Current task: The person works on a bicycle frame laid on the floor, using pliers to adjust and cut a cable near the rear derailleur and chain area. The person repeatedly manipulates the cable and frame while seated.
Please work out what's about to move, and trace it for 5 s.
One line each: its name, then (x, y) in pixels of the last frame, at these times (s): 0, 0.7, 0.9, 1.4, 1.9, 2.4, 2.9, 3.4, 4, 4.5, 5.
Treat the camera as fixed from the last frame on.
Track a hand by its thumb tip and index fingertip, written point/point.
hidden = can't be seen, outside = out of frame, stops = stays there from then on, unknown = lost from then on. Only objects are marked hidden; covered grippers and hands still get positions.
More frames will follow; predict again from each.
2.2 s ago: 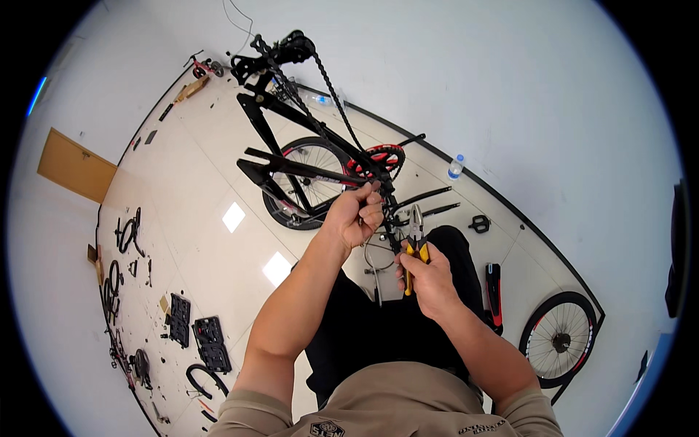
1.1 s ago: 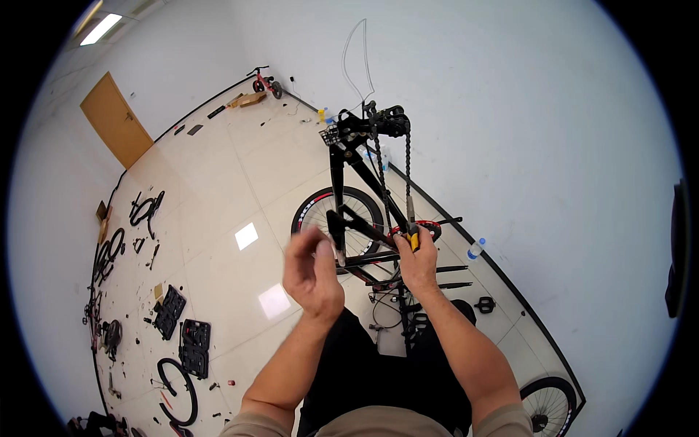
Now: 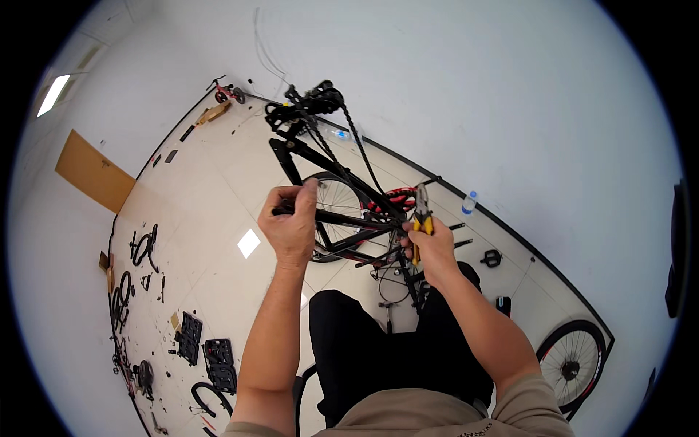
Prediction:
yellow-handled pliers: (422, 221) (432, 273) (433, 270) (439, 267) (418, 220) (416, 219) (413, 221) (421, 217) (401, 256) (387, 252) (376, 248)
left hand: (309, 182)/(305, 194) (289, 185)/(289, 202) (287, 187)/(285, 199) (290, 191)/(288, 199) (296, 193)/(295, 203) (296, 194)/(293, 203) (297, 193)/(295, 202) (292, 190)/(290, 199) (289, 189)/(285, 198) (289, 190)/(285, 198) (296, 192)/(293, 200)
right hand: (411, 235)/(411, 226) (431, 287)/(425, 281) (434, 279)/(426, 277) (435, 286)/(430, 271) (441, 230)/(420, 205) (437, 221)/(418, 204) (436, 229)/(420, 213) (445, 226)/(428, 201) (405, 267)/(394, 270) (391, 269)/(380, 266) (386, 272)/(370, 265)

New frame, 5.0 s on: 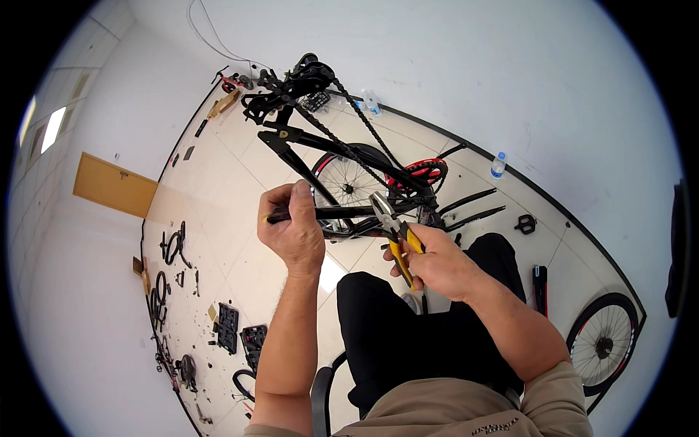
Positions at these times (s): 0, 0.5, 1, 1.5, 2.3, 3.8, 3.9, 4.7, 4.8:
yellow-handled pliers: (396, 232) (395, 230) (394, 229) (389, 228) (389, 225) (420, 273) (420, 278) (448, 295) (449, 294)
left hand: (299, 182)/(298, 191) (299, 181)/(300, 189) (302, 181)/(304, 186) (324, 186)/(320, 175) (328, 166)/(329, 154) (336, 170)/(335, 163) (335, 171)/(334, 164) (319, 172)/(324, 172) (318, 170)/(324, 171)
right hand: (409, 258)/(392, 250) (409, 256)/(397, 249) (403, 256)/(382, 236) (395, 256)/(373, 233) (397, 267)/(369, 227) (418, 290)/(408, 279) (420, 299)/(410, 285) (450, 319)/(438, 302) (450, 318)/(439, 301)

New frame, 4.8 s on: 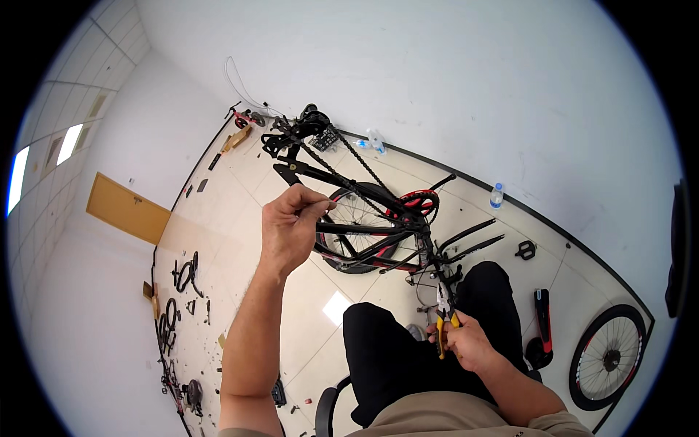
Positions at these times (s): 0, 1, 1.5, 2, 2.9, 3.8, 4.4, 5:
left hand: (320, 204)/(324, 205) (313, 177)/(310, 182) (311, 176)/(308, 180) (318, 194)/(315, 195) (314, 186)/(311, 189) (304, 184)/(308, 188) (317, 183)/(315, 184) (293, 180)/(265, 169)

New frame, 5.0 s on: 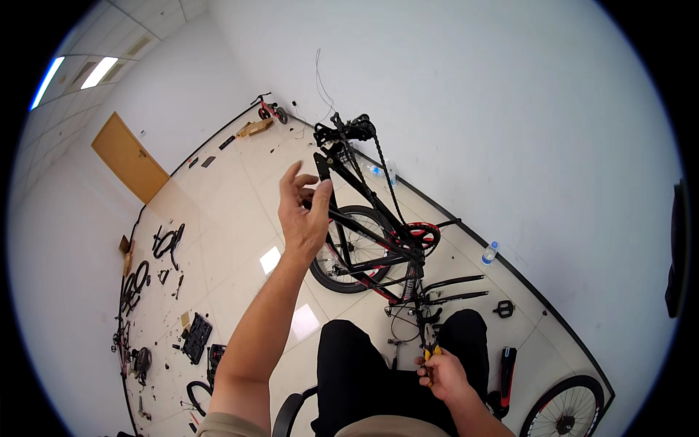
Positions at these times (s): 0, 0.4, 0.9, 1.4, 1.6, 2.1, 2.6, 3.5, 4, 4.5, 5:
yellow-handled pliers: (430, 351) (428, 353) (431, 351) (420, 354) (429, 341) (389, 238) (344, 193) (329, 193) (331, 163) (324, 169) (328, 178)
left hand: (327, 186)/(303, 166) (341, 208)/(329, 202) (360, 200)/(346, 207) (367, 202)/(346, 210) stops
right hand: (428, 364)/(425, 353) (426, 366)/(424, 354) (432, 365)/(427, 352) (421, 366)/(417, 358) (429, 354)/(426, 340) (392, 268)/(395, 223) (366, 210)/(348, 175) (351, 207)/(335, 172) (353, 207)/(340, 169) (348, 203)/(337, 166) (349, 212)/(338, 174)

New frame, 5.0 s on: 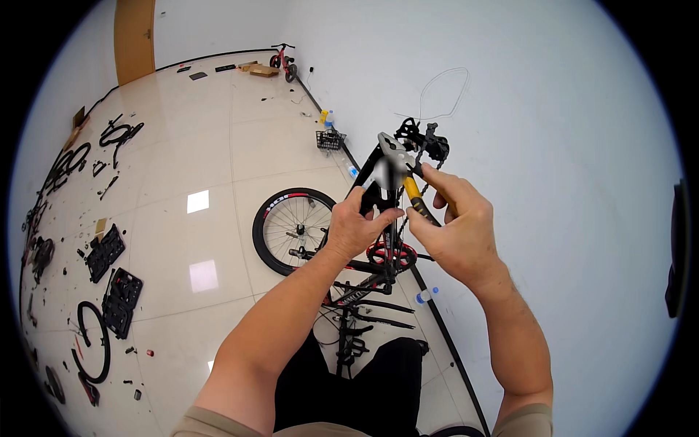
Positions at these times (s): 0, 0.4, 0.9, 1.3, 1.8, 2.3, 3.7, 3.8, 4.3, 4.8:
yellow-handled pliers: (411, 175) (404, 190) (409, 177) (428, 195) (410, 362) (384, 374) stops
left hand: (398, 212)/(372, 208) (397, 211)/(372, 204) (390, 211)/(374, 201) (399, 210)/(368, 207) (388, 202)/(366, 200) (369, 195)/(354, 193) (377, 142)/(364, 166) (375, 141)/(368, 171) (366, 154)/(361, 185) (362, 160)/(364, 192)
right hand: (415, 218)/(420, 178) (415, 218)/(419, 182) (416, 210)/(421, 173) (429, 235)/(440, 196) (412, 371)/(403, 363) (377, 390)/(373, 374) (375, 395)/(370, 369) stops

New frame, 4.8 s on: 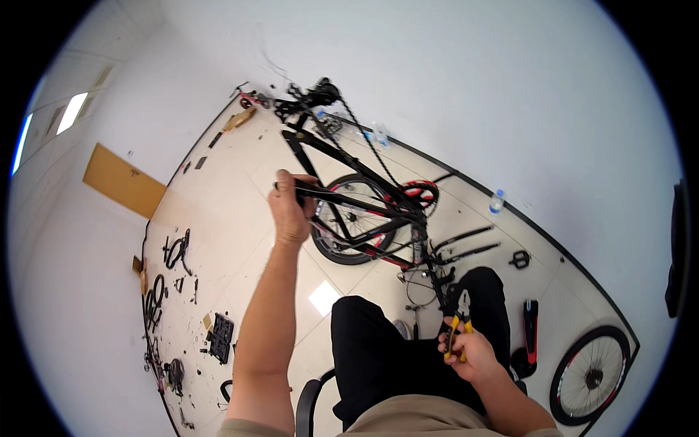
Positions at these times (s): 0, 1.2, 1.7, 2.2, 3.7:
left hand: (278, 170)/(313, 183) (270, 175)/(312, 183) (273, 163)/(316, 178) (284, 153)/(313, 182) (297, 129)/(296, 153)

